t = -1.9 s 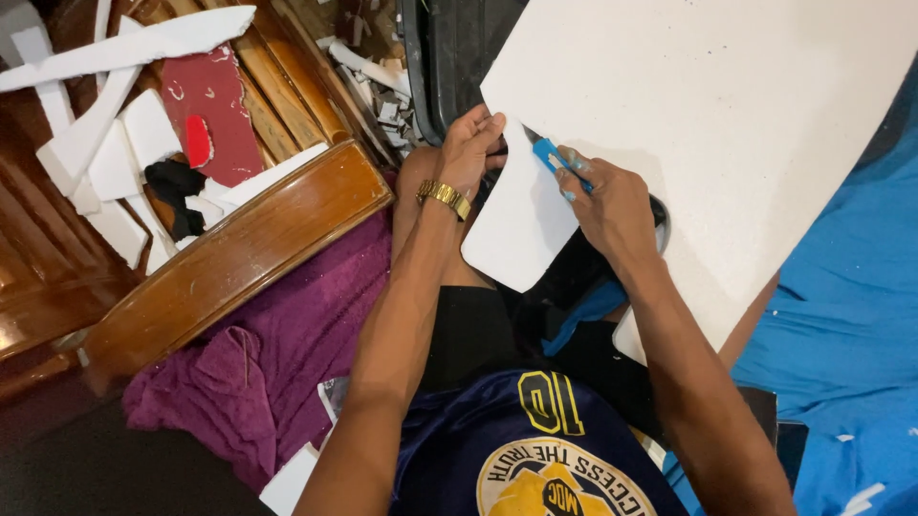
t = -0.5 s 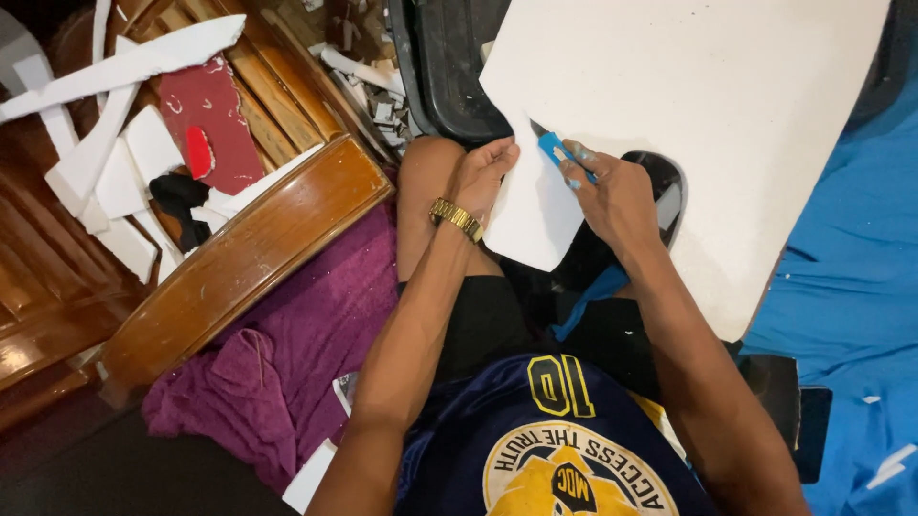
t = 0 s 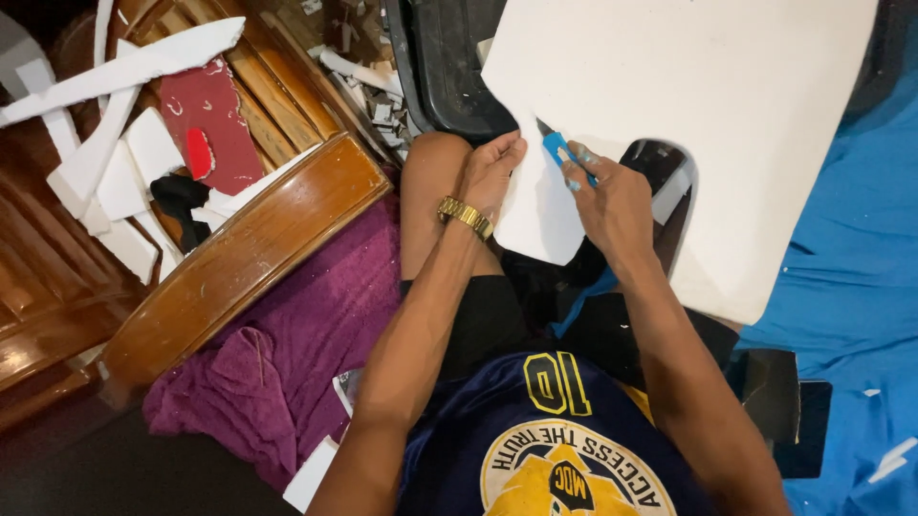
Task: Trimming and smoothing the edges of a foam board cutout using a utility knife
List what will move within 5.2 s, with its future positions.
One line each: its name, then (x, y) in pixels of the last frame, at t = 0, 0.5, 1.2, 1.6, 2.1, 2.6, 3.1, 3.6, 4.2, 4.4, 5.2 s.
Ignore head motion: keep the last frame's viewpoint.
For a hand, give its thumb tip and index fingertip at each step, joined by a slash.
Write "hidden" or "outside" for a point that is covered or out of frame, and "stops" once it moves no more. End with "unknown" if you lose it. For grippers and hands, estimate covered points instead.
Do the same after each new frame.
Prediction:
large white foam board cutout: (686, 100) (671, 84) (671, 85) (669, 86) (664, 88) stops
blue utility knife: (561, 151) (557, 157) (561, 154) (561, 156) (556, 161) (557, 171) (557, 184) (557, 197) (555, 209) (553, 216) (549, 242)
right hand: (570, 165)/(573, 152) (566, 170)/(568, 154) (575, 166)/(577, 148) (570, 172)/(571, 154) (563, 175)/(566, 163) (563, 185)/(564, 184) (562, 198)/(563, 194) (562, 207)/(561, 214) (558, 224)/(560, 228) (556, 237)/(563, 219) (552, 262)/(554, 252)

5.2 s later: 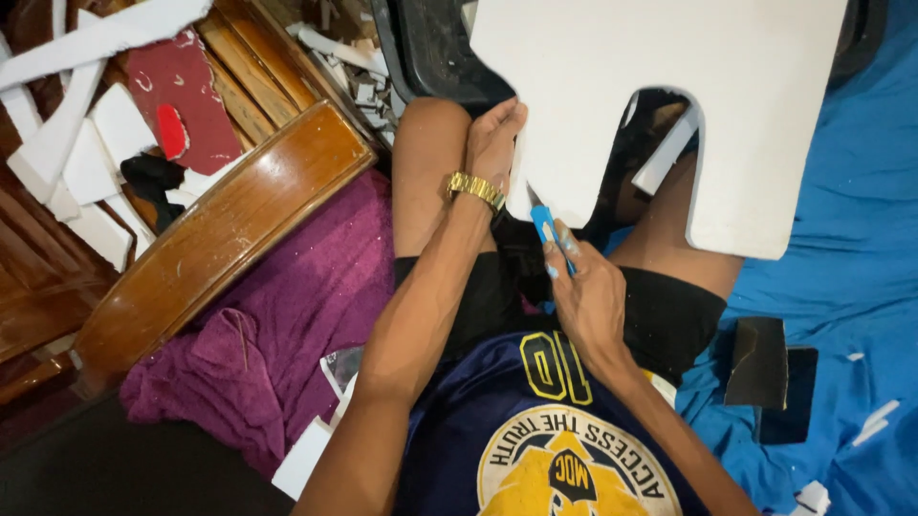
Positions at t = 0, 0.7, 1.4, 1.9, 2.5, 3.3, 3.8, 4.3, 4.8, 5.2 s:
large white foam board cutout: (663, 57) (663, 50) (676, 30) (688, 19) (704, 30) outside (774, 67) (750, 112) (753, 92) (750, 92)
blue utility knife: (546, 226) (545, 240) (620, 202) (609, 194) (647, 216) (653, 235) (793, 230) (640, 190) (522, 149) (509, 149)
left hand: (521, 107)/(523, 101) (518, 103)/(523, 99) (560, 142)/(502, 108) (517, 152)/(510, 156) (414, 85)/(380, 79) (504, 161)/(494, 120) (471, 44)/(476, 31) (463, 79)/(477, 68) (466, 81)/(482, 66) (470, 79)/(486, 63)
right hand: (550, 248)/(552, 236) (550, 262)/(551, 242) (597, 218)/(613, 208) (579, 214)/(597, 209) (607, 231)/(626, 222) (621, 256)/(636, 245) (752, 255)/(754, 242) (627, 216)/(627, 200) (528, 173)/(536, 138) (513, 169)/(524, 138)

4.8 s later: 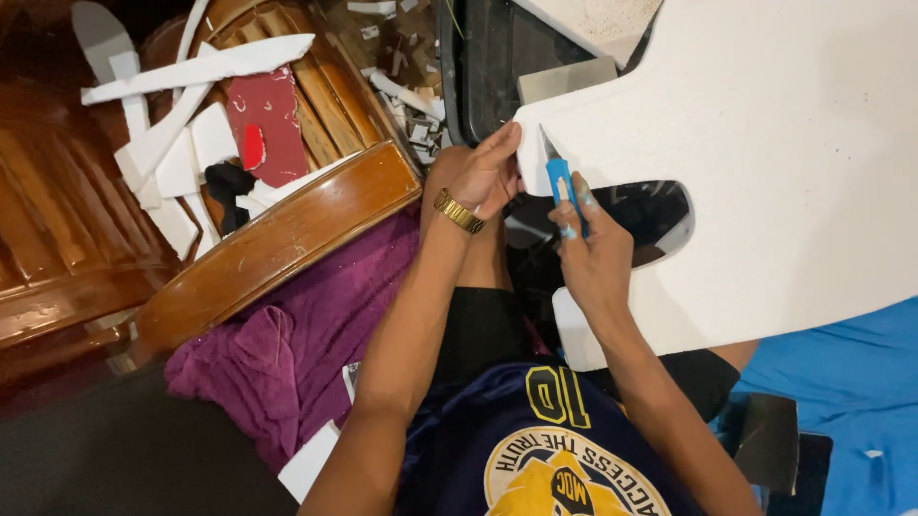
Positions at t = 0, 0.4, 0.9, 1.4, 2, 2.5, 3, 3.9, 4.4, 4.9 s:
blue utility knife: (561, 185) (549, 184) (543, 189) (544, 188) (546, 186) (545, 189) (551, 186) (560, 187) (567, 192) (570, 197)
right hand: (564, 204)/(573, 178) (552, 199)/(563, 177) (540, 201)/(553, 179) (544, 201)/(554, 179) (546, 200)/(557, 180) (546, 201)/(559, 181) (554, 201)/(561, 180) (570, 201)/(570, 177) (577, 204)/(574, 182) (582, 213)/(577, 187)

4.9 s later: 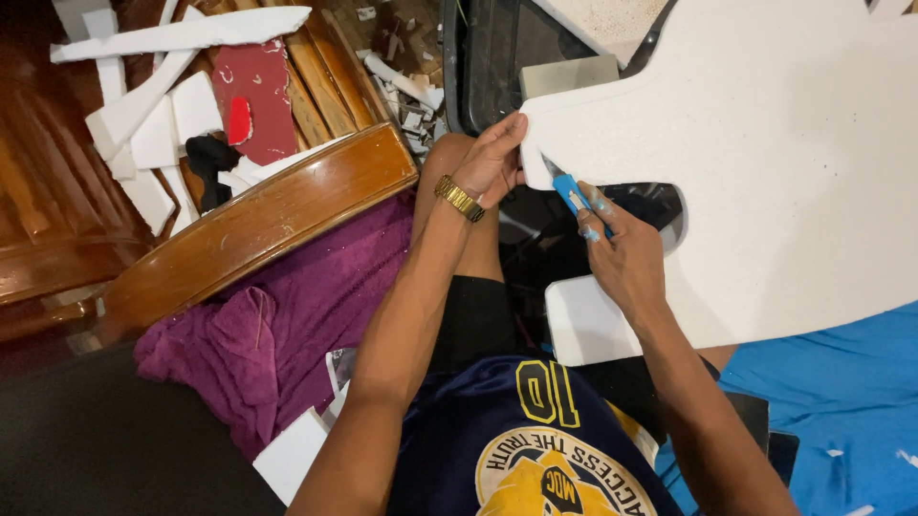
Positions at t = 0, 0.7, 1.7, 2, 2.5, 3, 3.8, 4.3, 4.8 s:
large white foam board cutout: (757, 172) (753, 173) (755, 174) (756, 172) (751, 174) (744, 173) (742, 171) (743, 171) (739, 178)
blue utility knife: (572, 196) (578, 203) (586, 203) (587, 203) (606, 190) (578, 201) (581, 187) (550, 183) (556, 183)
right hand: (583, 213)/(580, 187) (593, 219)/(589, 197) (612, 217)/(605, 201) (609, 217)/(602, 198) (619, 208)/(613, 201) (573, 217)/(585, 190) (576, 205)/(588, 179) (542, 203)/(555, 179) (557, 205)/(567, 179)

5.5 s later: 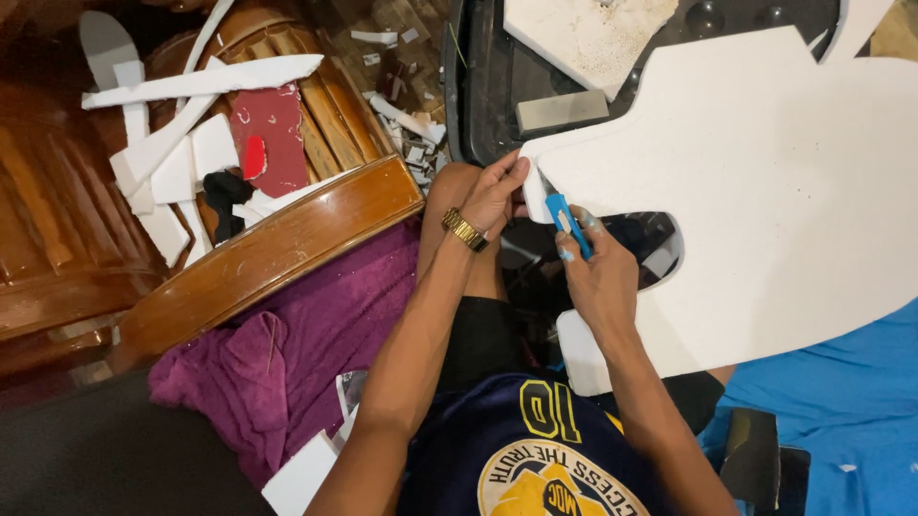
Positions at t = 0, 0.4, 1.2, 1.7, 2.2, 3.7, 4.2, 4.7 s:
large white foam board cutout: (739, 208) (742, 206) (733, 224) (742, 149) (746, 106) (534, 128) (598, 165) (667, 205)
blue utility knife: (564, 218) (591, 204) (617, 244) (613, 276) (627, 272) (893, 156) (864, 108) (821, 34)
small white foam sliver: hidden hidden hidden (511, 247) (504, 241) hidden hidden outside
left hand: (523, 161)/(532, 150) (522, 162)/(531, 151) (527, 203)/(521, 175) (520, 206)/(521, 178) (505, 199)/(504, 168) (697, 189)/(719, 154) unknown
right hand: (561, 237)/(571, 214) (588, 226)/(600, 204) (593, 261)/(609, 263) (606, 297)/(621, 267) (622, 288)/(629, 267) outside/(885, 147) outside (822, 57)/(841, 13)

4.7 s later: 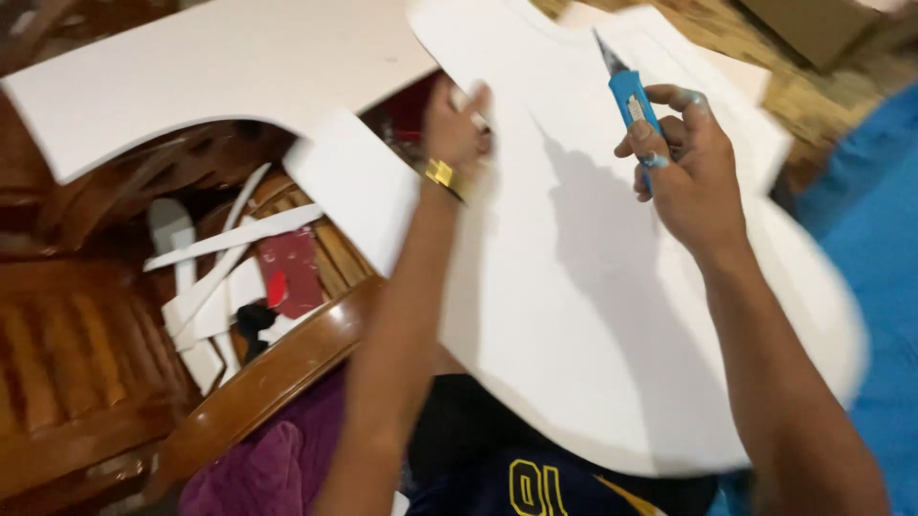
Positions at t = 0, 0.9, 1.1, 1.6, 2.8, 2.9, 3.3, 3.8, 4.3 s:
blue utility knife: (634, 109) (485, 109) (485, 114) (484, 117) (481, 123) (481, 124) (483, 125) (486, 127) (497, 127)
small white foam sliver: (468, 109) (470, 139) (470, 146) hidden hidden hidden hidden hidden hidden
left hand: (485, 94)/(464, 78) (478, 146)/(481, 136) (476, 143)/(471, 129) (480, 145)/(474, 127) (480, 146)/(476, 128) (480, 147)/(476, 128) (482, 145)/(480, 126) stops
right hand: (636, 125)/(648, 93) (496, 119)/(503, 99) (495, 125)/(503, 105) (492, 129)/(499, 106) (490, 138)/(491, 113) (491, 139)/(492, 114) (490, 141)/(495, 116) (496, 142)/(498, 117) (509, 140)/(508, 115)

